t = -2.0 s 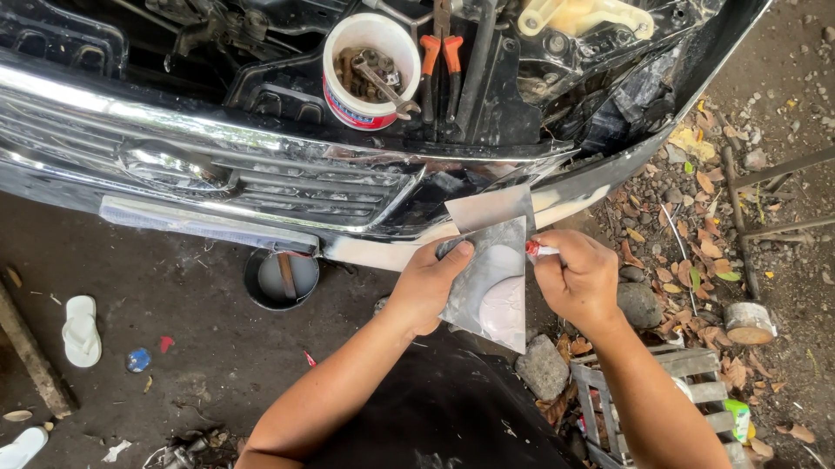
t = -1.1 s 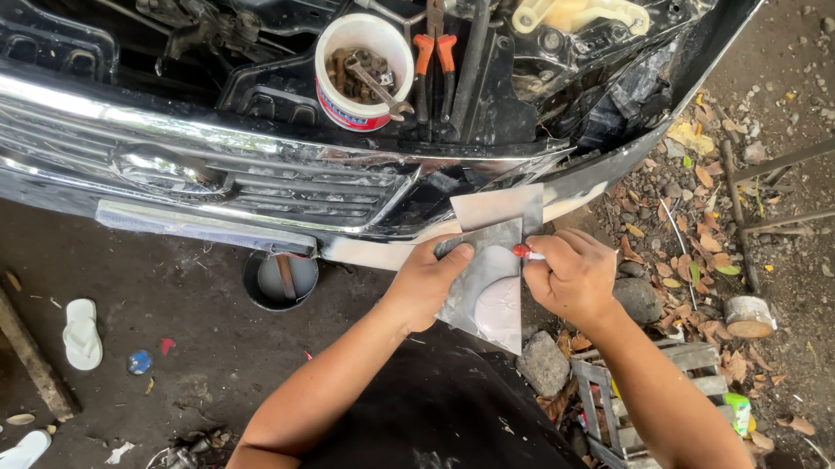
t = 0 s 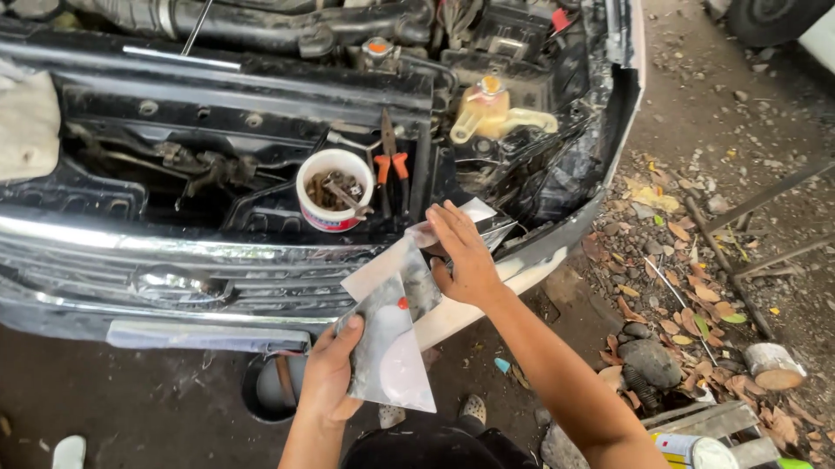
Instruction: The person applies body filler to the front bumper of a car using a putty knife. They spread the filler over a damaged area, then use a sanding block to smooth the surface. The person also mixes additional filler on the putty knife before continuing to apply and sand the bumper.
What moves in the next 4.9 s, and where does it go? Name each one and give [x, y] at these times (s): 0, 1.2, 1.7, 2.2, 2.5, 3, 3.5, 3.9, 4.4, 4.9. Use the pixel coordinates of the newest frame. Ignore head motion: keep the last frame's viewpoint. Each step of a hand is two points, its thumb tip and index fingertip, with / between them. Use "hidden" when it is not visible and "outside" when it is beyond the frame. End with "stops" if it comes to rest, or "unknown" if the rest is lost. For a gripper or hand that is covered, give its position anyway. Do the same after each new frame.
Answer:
wide metal putty knife with pink filler blob: [388, 349] [459, 302] [430, 287] [437, 308] [463, 329] [501, 380] [523, 407] [443, 386] [411, 368] [413, 381]
metal putty knife with dark grip: [394, 271] [511, 286] [486, 328] [501, 335] [532, 354] [574, 407] [558, 402] [515, 435] [478, 407] [462, 417]
left hand: [355, 318]/[375, 309] [449, 312]/[447, 287] [416, 303]/[406, 278] [425, 307]/[422, 288] [451, 329]/[441, 305] [490, 378]/[476, 355] [525, 425]/[514, 398] [423, 387]/[407, 362] [398, 378]/[388, 350] [399, 388]/[394, 360]
right hand: [448, 260]/[430, 216] [489, 320]/[492, 282] [467, 374]/[464, 344] [494, 373]/[489, 344] [516, 397]/[508, 370] [570, 452]/[557, 426] [555, 445]/[552, 422] outside/[494, 458] [465, 456]/[455, 433] [450, 464]/[438, 438]

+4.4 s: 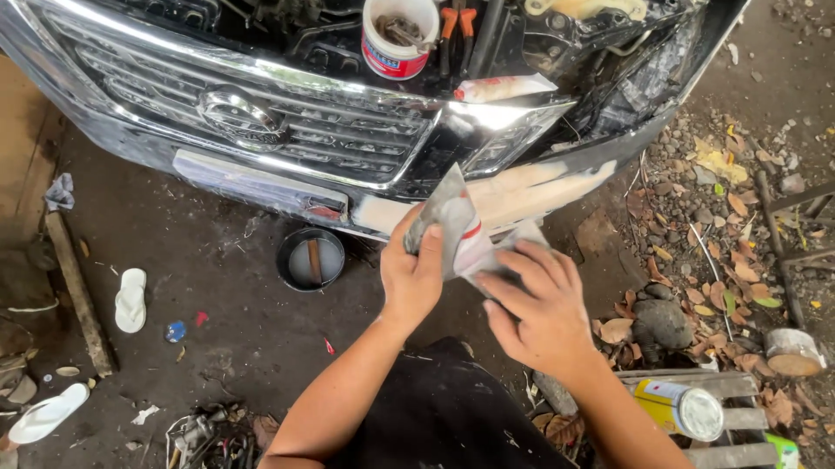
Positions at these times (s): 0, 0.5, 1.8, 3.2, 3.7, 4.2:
wide metal putty knife with pink filler blob: [449, 225] [448, 240] [454, 260] [336, 178] [284, 136] [229, 92]
metal putty knife with dark grip: [510, 261] [492, 268] [495, 308] [372, 167] [313, 108] [254, 60]
left hand: [436, 230]/[430, 208] [435, 242]/[433, 221] [446, 255]/[444, 234] [323, 178]/[317, 166] [252, 134]/[253, 124] [231, 104]/[215, 88]
right hand: [488, 303]/[483, 277] [472, 308]/[465, 282] [475, 354]/[473, 323] [378, 207]/[361, 179] [336, 128]/[313, 106] [267, 111]/[241, 80]

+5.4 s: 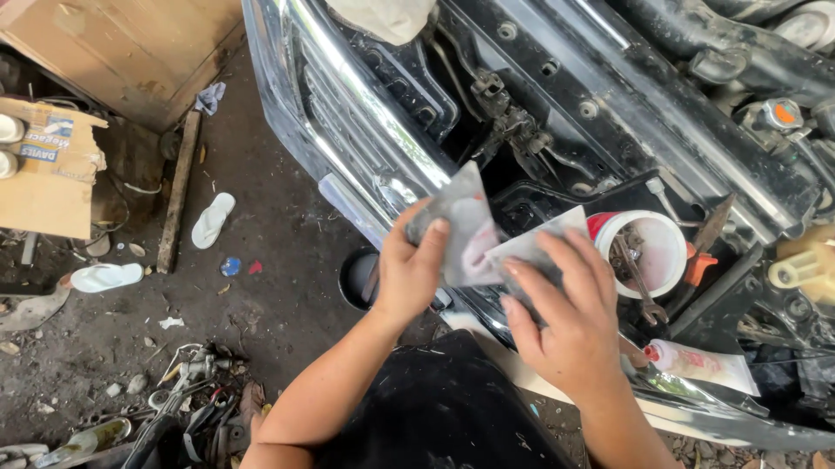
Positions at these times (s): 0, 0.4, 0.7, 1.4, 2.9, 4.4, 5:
wide metal putty knife with pink filler blob: [463, 229] [508, 251] [550, 281] [639, 402] [701, 399] [688, 412] [709, 418]
metal putty knife with dark grip: [541, 254] [577, 286] [609, 319] outside outside outside outside
left hand: [441, 223]/[435, 201] [493, 244]/[493, 221] [539, 274]/[547, 254] [632, 373]/[643, 351] [700, 387]/[695, 362] [687, 397]/[689, 375] [692, 405]/[705, 377]
right hand: [504, 301]/[504, 269] [528, 328]/[538, 294] [560, 357]/[577, 326] outside/[665, 459] outside outside outside

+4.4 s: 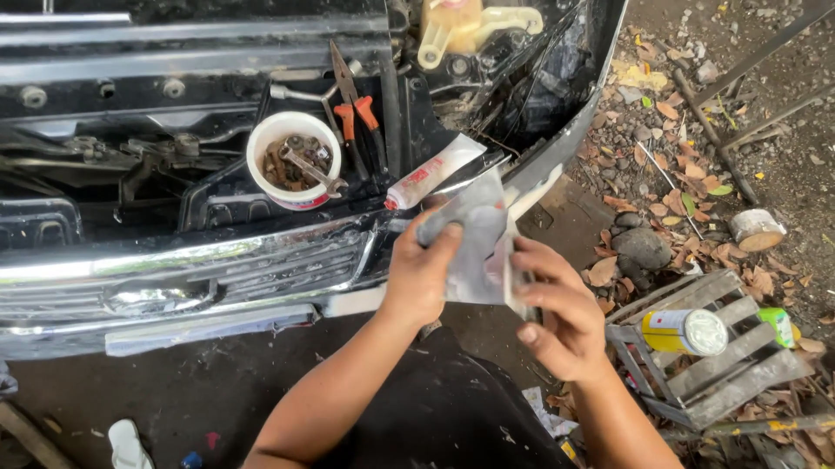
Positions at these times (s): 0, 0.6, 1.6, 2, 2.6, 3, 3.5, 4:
wide metal putty knife with pink filler blob: [471, 238] [472, 235] [465, 229] [463, 240] [473, 244] [453, 232] [455, 230] [457, 239]
metal putty knife with dark grip: [517, 274] [522, 258] [524, 258] [521, 276] [501, 262] [549, 248] [512, 257] [503, 264]
left hand: [457, 232]/[452, 212] [455, 239]/[447, 210] [455, 238]/[448, 214] [433, 225]/[438, 208] [464, 257]/[459, 232] [424, 224]/[429, 207] [445, 232]/[439, 208] [444, 237]/[441, 213]
right hand: [516, 320]/[510, 292] [511, 310]/[507, 279] [500, 303]/[494, 272] [528, 314]/[524, 273] [485, 315]/[479, 285] [531, 296]/[522, 266] [494, 301]/[489, 270] [496, 316]/[484, 279]

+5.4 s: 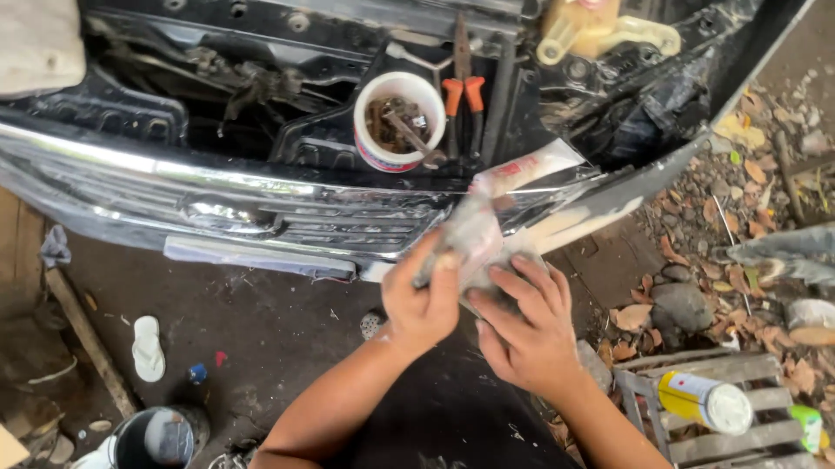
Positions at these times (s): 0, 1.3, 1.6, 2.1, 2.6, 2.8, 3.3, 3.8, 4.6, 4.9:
wide metal putty knife with pink filler blob: [466, 242] [559, 278] [579, 274] [606, 290] [634, 283] [614, 292] [608, 296] [606, 301] [817, 332] [819, 270]
metal putty knife with dark grip: [502, 271] [626, 329] [672, 340] [668, 340] [671, 353] [679, 359] [618, 338] [680, 382] outside outside
left hand: [457, 264]/[451, 237] [554, 259]/[569, 243] [565, 267]/[573, 244] [592, 261]/[608, 250] [609, 282]/[621, 256] [603, 267]/[623, 260] [591, 294]/[607, 271] [595, 276]/[609, 263] [815, 314]/[823, 309] [804, 249]/[799, 234]
right hand: [494, 317]/[489, 291] [608, 391]/[617, 353] [619, 369]/[649, 337] [631, 394]/[649, 358] [622, 382]/[646, 352] [646, 398]/[667, 363] [576, 366]/[598, 336] [636, 411]/[655, 379] outside outside

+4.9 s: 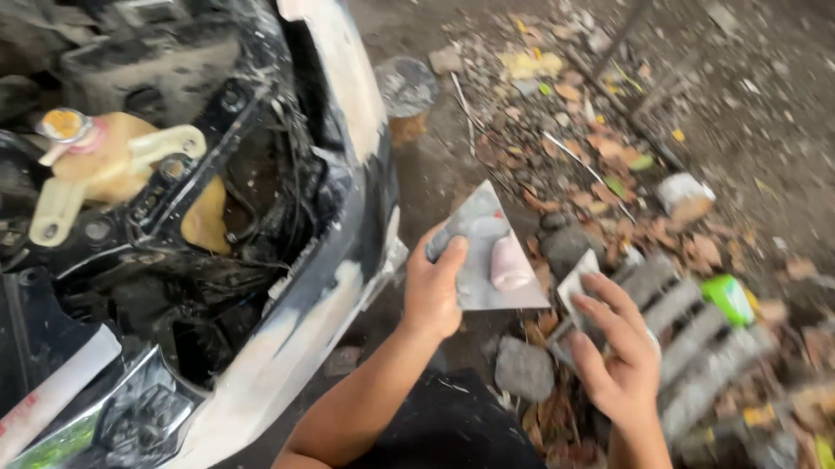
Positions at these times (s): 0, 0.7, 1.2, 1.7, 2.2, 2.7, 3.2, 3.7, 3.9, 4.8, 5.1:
wide metal putty knife with pink filler blob: [485, 254] [446, 59] outside outside outside outside outside outside outside outside outside
metal putty knife with dark grip: [582, 302] [557, 74] outside outside outside outside outside outside outside outside outside
left hand: [457, 242]/[457, 220] [424, 59]/[432, 50] outside outside outside outside outside outside outside outside outside
right hand: [572, 341]/[572, 305] [592, 76]/[564, 62] outside outside outside outside outside outside outside outside outside

